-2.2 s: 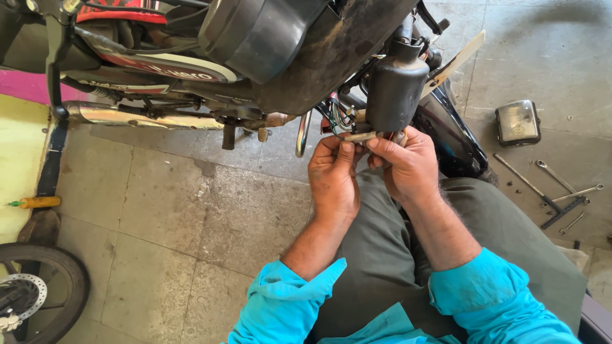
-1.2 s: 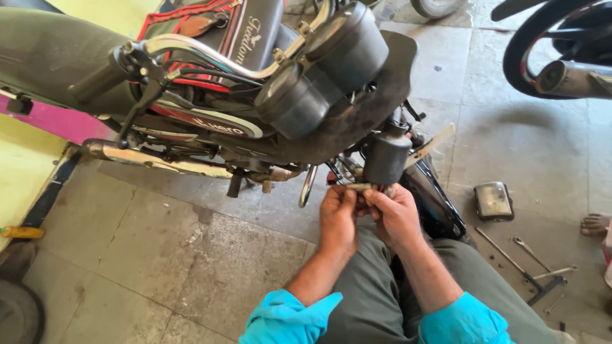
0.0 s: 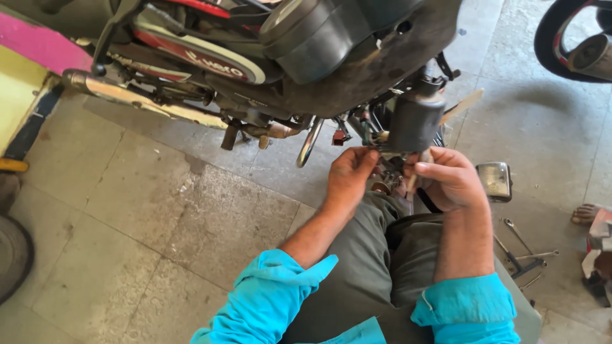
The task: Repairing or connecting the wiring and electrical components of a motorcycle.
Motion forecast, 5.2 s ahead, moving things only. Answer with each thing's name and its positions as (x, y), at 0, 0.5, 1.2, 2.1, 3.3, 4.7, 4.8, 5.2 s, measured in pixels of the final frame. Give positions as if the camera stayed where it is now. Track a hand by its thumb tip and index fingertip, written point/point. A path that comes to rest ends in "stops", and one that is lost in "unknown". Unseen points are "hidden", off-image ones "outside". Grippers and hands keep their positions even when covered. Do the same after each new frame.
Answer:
wire bundle with sleeved connectors: (402, 164) (416, 170) (400, 163) (402, 166) (405, 165) (392, 159) (388, 158) (386, 156)
left hand: (371, 152)/(374, 152) (380, 148)/(372, 120) (334, 157)/(343, 144) (350, 159)/(356, 155) (350, 158)/(358, 156) (368, 159)/(373, 153) stops
right hand: (421, 166)/(411, 159) (431, 165)/(418, 159) (417, 169)/(402, 160) (427, 179)/(406, 168) (421, 173)/(415, 166) (408, 163)/(401, 161) (404, 160)/(398, 158) (397, 158)/(390, 148)

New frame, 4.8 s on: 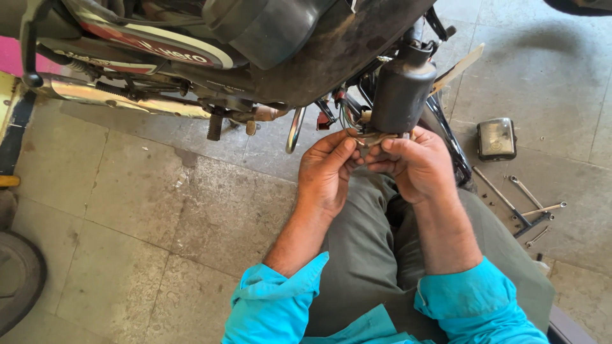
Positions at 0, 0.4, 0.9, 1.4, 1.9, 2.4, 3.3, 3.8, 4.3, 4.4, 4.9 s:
wire bundle with sleeved connectors: (373, 140) (370, 138) (365, 136) (368, 135) (369, 133) (358, 132) (363, 134) (370, 135) (364, 138) (366, 139) (369, 139)
left hand: (349, 142)/(353, 133) (349, 141)/(352, 135) (348, 135)/(354, 130) (353, 135)/(358, 130) (354, 135)/(361, 133) (341, 133)/(345, 128) (336, 131)/(340, 123) (354, 137)/(358, 128) (346, 141)/(355, 132) (346, 142)/(355, 132) (351, 141)/(360, 132)
right hand: (390, 140)/(384, 138) (382, 140)/(373, 129) (375, 138)/(372, 133) (376, 137)/(372, 130) (377, 134)/(372, 128) (374, 129)/(368, 133) (377, 134)/(371, 129) (383, 131)/(375, 128) (381, 134)/(371, 128) (381, 136)/(372, 129) (389, 142)/(377, 140)

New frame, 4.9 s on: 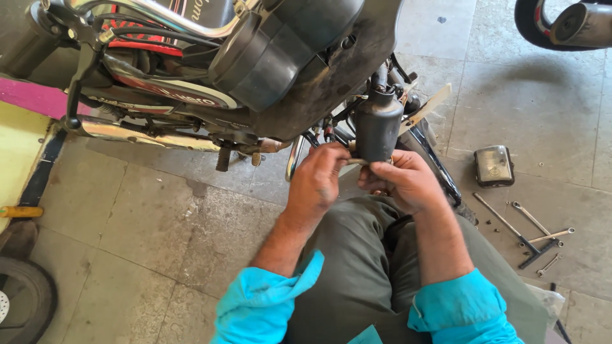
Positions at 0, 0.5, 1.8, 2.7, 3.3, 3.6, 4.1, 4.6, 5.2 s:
wire bundle with sleeved connectors: (358, 161) (365, 159) (408, 157) (399, 157) (372, 149) (377, 155) (367, 154) (357, 148) (357, 149)
left hand: (340, 164)/(347, 155) (335, 168)/(338, 146) (322, 165)/(320, 155) (320, 102)/(326, 100) (312, 115)/(301, 100) (335, 131)/(330, 130) (322, 139)/(332, 135) (322, 137)/(326, 127) (332, 145)/(333, 133)
right hand: (377, 164)/(367, 163) (386, 160)/(364, 158) (442, 143)/(426, 153) (428, 143)/(417, 146) (386, 151)/(383, 153) (407, 142)/(393, 155) (390, 145)/(370, 147) (376, 148)/(373, 152) (376, 150)/(367, 150)

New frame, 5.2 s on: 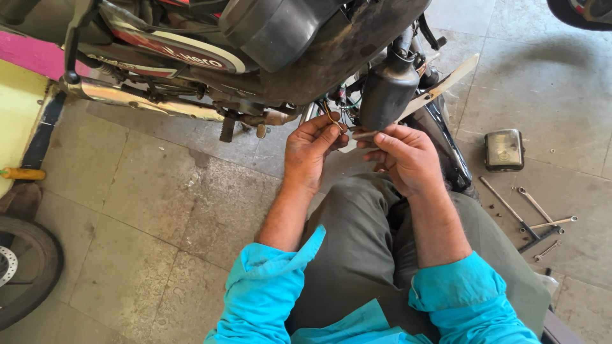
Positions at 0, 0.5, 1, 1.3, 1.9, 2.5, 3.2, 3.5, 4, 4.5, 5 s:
wire bundle with sleeved connectors: (361, 135) (363, 135) (352, 138) (350, 133) (351, 135) (351, 131) (358, 127) (361, 128) (365, 125) stops
left hand: (336, 129)/(337, 116) (340, 130)/(327, 102) (336, 124)/(336, 117) (329, 124)/(334, 117) (337, 128)/(341, 116) (341, 129)/(348, 121) (343, 125)/(351, 115) (349, 129)/(356, 120) (356, 124)/(358, 119) (359, 123)/(361, 113) (349, 125)/(360, 114)
right hand: (381, 137)/(372, 136) (381, 137)/(376, 138) (367, 140)/(360, 137) (364, 138)/(357, 133) (362, 136)/(359, 127) (366, 131)/(360, 123) (367, 135)/(367, 123) (373, 137)/(372, 127) (373, 133)/(371, 131) (375, 130)/(372, 126) (369, 131)/(367, 124)

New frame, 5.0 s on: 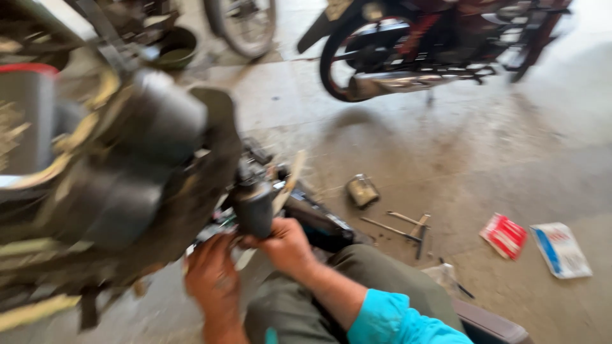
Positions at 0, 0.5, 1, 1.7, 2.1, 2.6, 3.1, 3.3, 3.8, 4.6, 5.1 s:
black rubber wiring boot: (253, 210) (253, 210) (251, 219) (230, 213) (243, 194) (259, 215) stops
wire bundle with sleeved connectors: (236, 239) (242, 251) (242, 249) (242, 246) (234, 244) (209, 260) (212, 264) (226, 255) (243, 244) (238, 252) (244, 244)
left hand: (225, 248)/(230, 234) (231, 255)/(232, 245) (226, 261)/(219, 253) (215, 259)/(219, 237) (200, 269)/(211, 247) (187, 270)/(191, 245) (188, 268)/(192, 256) (202, 264)/(207, 253) (218, 266)/(211, 242) (213, 260)/(201, 249) (215, 259)/(205, 241)
right hand: (246, 243)/(242, 237) (256, 246)/(250, 240) (262, 243)/(254, 241) (259, 227)/(259, 237) (268, 183)/(263, 195) (261, 285)/(253, 278) (285, 263)/(269, 268) (295, 266)/(288, 256) outside outside (266, 248)/(270, 233)

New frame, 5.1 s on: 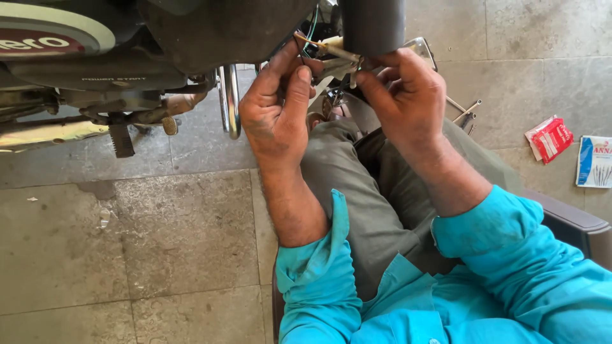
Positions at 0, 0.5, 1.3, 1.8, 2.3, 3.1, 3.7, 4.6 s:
wire bundle with sleeved connectors: (340, 59) (348, 72) (342, 75) (343, 71) (338, 61) (336, 66) (341, 66) (338, 59)
left hand: (304, 71)/(294, 41) (310, 75)/(301, 45) (308, 78)/(308, 67) (327, 76)/(324, 64) (329, 67)/(326, 61) (323, 72)/(323, 64) (327, 66)/(327, 60) (328, 66)/(329, 57)
right hand: (362, 75)/(371, 54) (373, 91)/(367, 75) (368, 84)/(352, 80) (365, 76)/(347, 72) (362, 73)/(341, 67) (351, 75)/(338, 69) (367, 71)/(346, 73) (361, 68)/(345, 69)

